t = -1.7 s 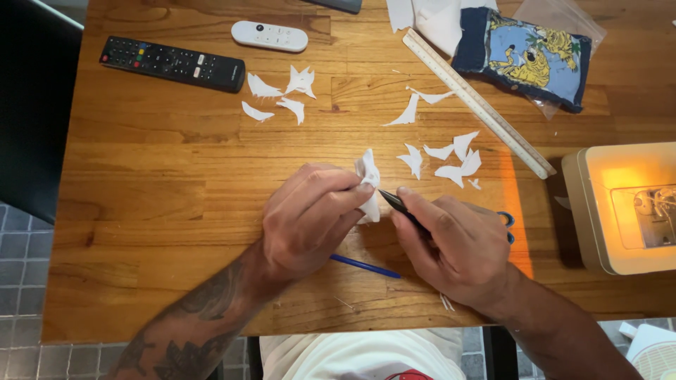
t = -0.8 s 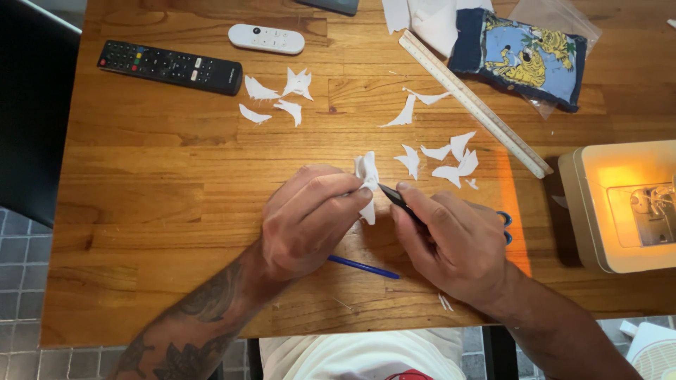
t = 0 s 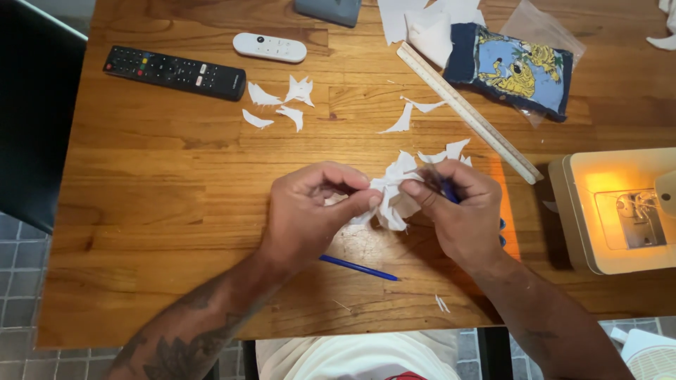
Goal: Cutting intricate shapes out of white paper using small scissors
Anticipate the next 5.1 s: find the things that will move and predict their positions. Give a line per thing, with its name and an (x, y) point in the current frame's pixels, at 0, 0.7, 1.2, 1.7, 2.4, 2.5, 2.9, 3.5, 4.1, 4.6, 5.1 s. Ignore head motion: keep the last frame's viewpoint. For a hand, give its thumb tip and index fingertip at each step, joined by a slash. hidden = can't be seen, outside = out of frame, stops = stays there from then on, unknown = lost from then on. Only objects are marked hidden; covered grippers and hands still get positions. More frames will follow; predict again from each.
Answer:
white cut fabric-like sheet: (391, 194) (384, 200) (383, 208) (373, 181) (375, 172) (374, 172) (375, 172) (388, 184) (389, 204) (394, 195) (384, 186)
blue-handled thread snips: (443, 183) (432, 182) (424, 181) (407, 212) (398, 204) (398, 203) (399, 200) (443, 190) (440, 175) (446, 180) (428, 213)
left hand: (376, 200)/(362, 186) (381, 205)/(370, 178) (376, 192)/(366, 177) (368, 189)/(343, 175) (374, 200)/(348, 190) (375, 200)/(349, 192) (375, 201)/(351, 193) (377, 204)/(361, 182) (381, 203)/(366, 187) (386, 211)/(383, 201) (387, 207)/(373, 207)
right hand: (403, 185)/(418, 186) (398, 178)/(410, 182) (400, 180)/(409, 190) (408, 220)/(396, 231) (402, 214)/(400, 234) (402, 214)/(398, 234) (404, 212)/(401, 236) (411, 187)/(414, 176) (405, 176)/(416, 190) (410, 184)/(415, 186) (386, 208)/(401, 197)

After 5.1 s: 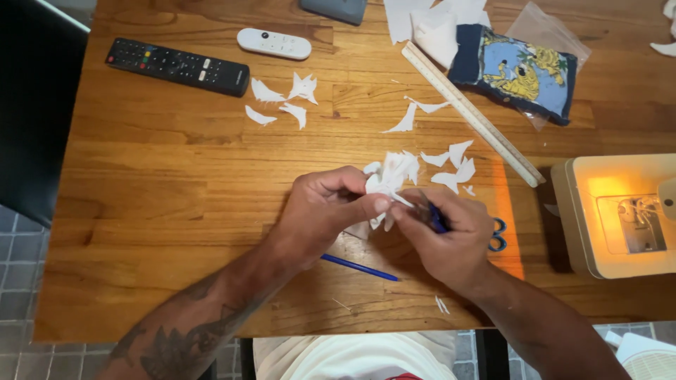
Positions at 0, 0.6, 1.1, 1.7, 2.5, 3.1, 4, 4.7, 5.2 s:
white cut fabric-like sheet: (388, 186) (377, 226) (389, 218) (380, 217) (360, 214) (366, 214) (367, 211) (368, 219) (379, 221)
blue-handled thread snips: (431, 214) (434, 208) (447, 192) (438, 197) (418, 216) (416, 207) (416, 208) (426, 193) (441, 179)
left hand: (390, 207)/(376, 207) (390, 231)/(382, 205) (377, 189)/(372, 176) (388, 215)/(375, 172) (372, 186)/(339, 155) (373, 193)/(345, 164) (374, 194)/(356, 175) (386, 215)/(369, 158) (395, 224)/(396, 180)
right hand: (389, 208)/(404, 198) (402, 213)/(411, 208) (416, 193)/(418, 188) (410, 196)/(412, 190) (401, 223)/(412, 197) (402, 206)/(410, 197) (402, 202)/(410, 199) (393, 198)/(398, 171) (409, 179)/(413, 182)

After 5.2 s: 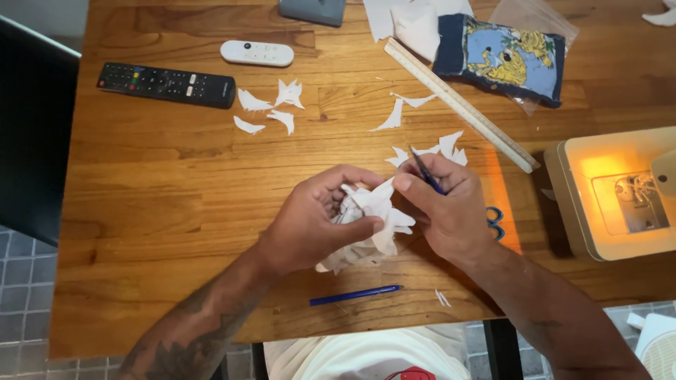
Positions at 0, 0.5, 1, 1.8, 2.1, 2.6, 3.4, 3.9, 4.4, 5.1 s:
white cut fabric-like sheet: (369, 220) (357, 215) (356, 208) (348, 210) (347, 216) stops
blue-handled thread snips: (427, 173) (425, 186) (423, 193) (423, 212) (391, 211) (385, 206) (384, 206) (382, 204) stops
left hand: (384, 221)/(382, 177) (375, 206)/(372, 191) (366, 205)/(360, 189) (359, 186)/(358, 173) (365, 196)/(359, 174) (365, 202)/(361, 181) (368, 199)/(362, 184) stops
right hand: (395, 175)/(400, 177) (388, 188)/(390, 165) (388, 192)/(396, 186) (431, 208)/(411, 230) (399, 206)/(393, 252) (396, 205)/(393, 249) (397, 207)/(392, 251) (395, 207)/(390, 247) (395, 206)/(390, 248) (395, 205)/(393, 242)

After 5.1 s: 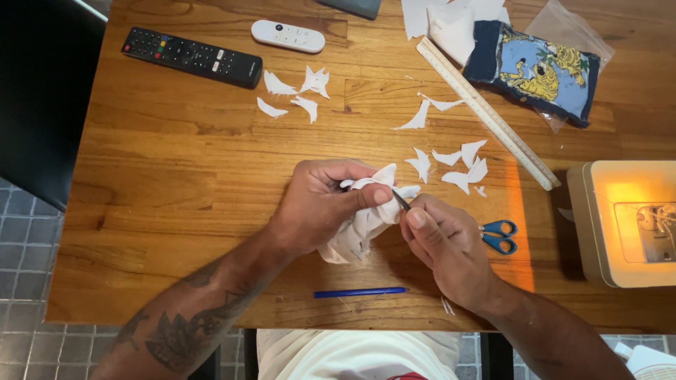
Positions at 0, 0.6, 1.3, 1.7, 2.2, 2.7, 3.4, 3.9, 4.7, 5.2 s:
white cut fabric-like sheet: (364, 217) (372, 212) (373, 215) (379, 205) (384, 207) (391, 209) (393, 206) (387, 221) (395, 238) (381, 222)
blue-handled thread snips: (404, 203) (441, 183) (450, 180) (452, 192) (444, 205) (452, 218) (461, 224) (455, 231) (454, 192) (438, 208)
left hand: (389, 199)/(384, 185) (387, 186)/(383, 172) (382, 177)/(377, 184) (383, 178)/(381, 181) (383, 189)/(383, 186) (406, 215)/(395, 205) (398, 204)/(391, 199) (393, 216)/(391, 213) (401, 231)/(402, 223) (388, 211)/(394, 208)
right hand: (417, 208)/(409, 245) (397, 197)/(403, 185) (416, 184)/(418, 185) (400, 201)/(410, 176) (407, 199)/(408, 193) (407, 206)/(410, 204) (409, 208)/(414, 201) (404, 243)/(417, 216) (415, 197)/(415, 202) (435, 218)/(444, 184)

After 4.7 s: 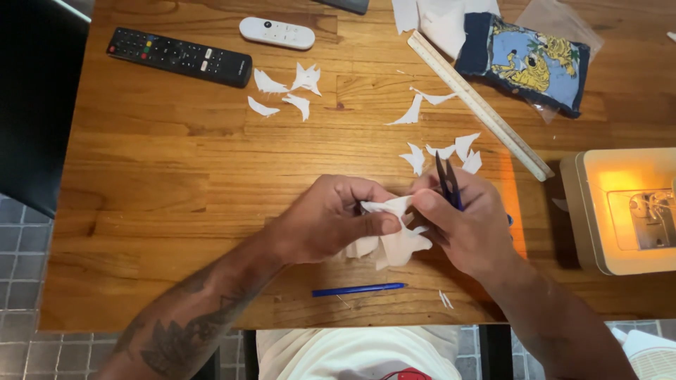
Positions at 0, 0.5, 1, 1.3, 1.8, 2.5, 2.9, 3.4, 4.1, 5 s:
white cut fabric-like sheet: (391, 232) (376, 217) (376, 214) (378, 214) (379, 213) (376, 211) (371, 201) (334, 173) (351, 170) (348, 172)
blue-handled thread snips: (449, 184) (433, 201) (415, 196) (413, 197) (411, 196) (406, 188) (432, 175) (370, 131) (379, 122) (375, 127)
left hand: (397, 225)/(398, 217) (384, 205)/(389, 202) (388, 199)/(388, 195) (389, 198)/(390, 198) (390, 197)/(388, 196) (387, 188)/(391, 188) (379, 175)/(380, 170) (324, 136)/(321, 129) (339, 133)/(336, 125) (334, 125)/(335, 121)
right hand: (410, 190)/(410, 196) (431, 210)/(439, 176) (421, 206)/(424, 179) (418, 204)/(422, 184) (414, 204)/(419, 183) (415, 197)/(414, 180) (394, 188)/(410, 155) (341, 143)/(353, 144) (353, 132)/(359, 130) (351, 138)/(354, 136)

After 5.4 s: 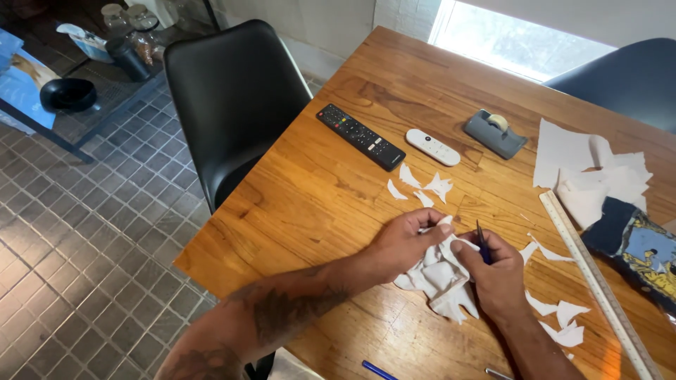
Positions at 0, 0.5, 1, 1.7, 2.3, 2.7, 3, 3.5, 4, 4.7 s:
white cut fabric-like sheet: (443, 272) (443, 270) (444, 270) (448, 266) (451, 260) (450, 256) (445, 258) (439, 277) stops
blue-handled thread snips: (483, 245) (487, 245) (492, 242) (500, 234) (509, 249) (507, 264) (500, 298) (511, 271) (486, 261) (484, 258)
left hand: (450, 227)/(450, 228) (452, 231)/(448, 229) (456, 241)/(448, 237) (455, 233)/(444, 233) (452, 232)/(450, 229) (461, 229)/(457, 229) (451, 229)/(460, 232) (456, 244)/(463, 253) (458, 250)/(457, 258) (460, 246)/(465, 254)
right hand: (455, 244)/(459, 244) (462, 242)/(463, 241) (464, 242)/(469, 240) (475, 236)/(479, 236) (482, 237)/(486, 235) (477, 246)/(484, 245) (470, 265)/(480, 257) (503, 281)/(526, 244) (493, 273)/(501, 254) (491, 271)/(496, 254)

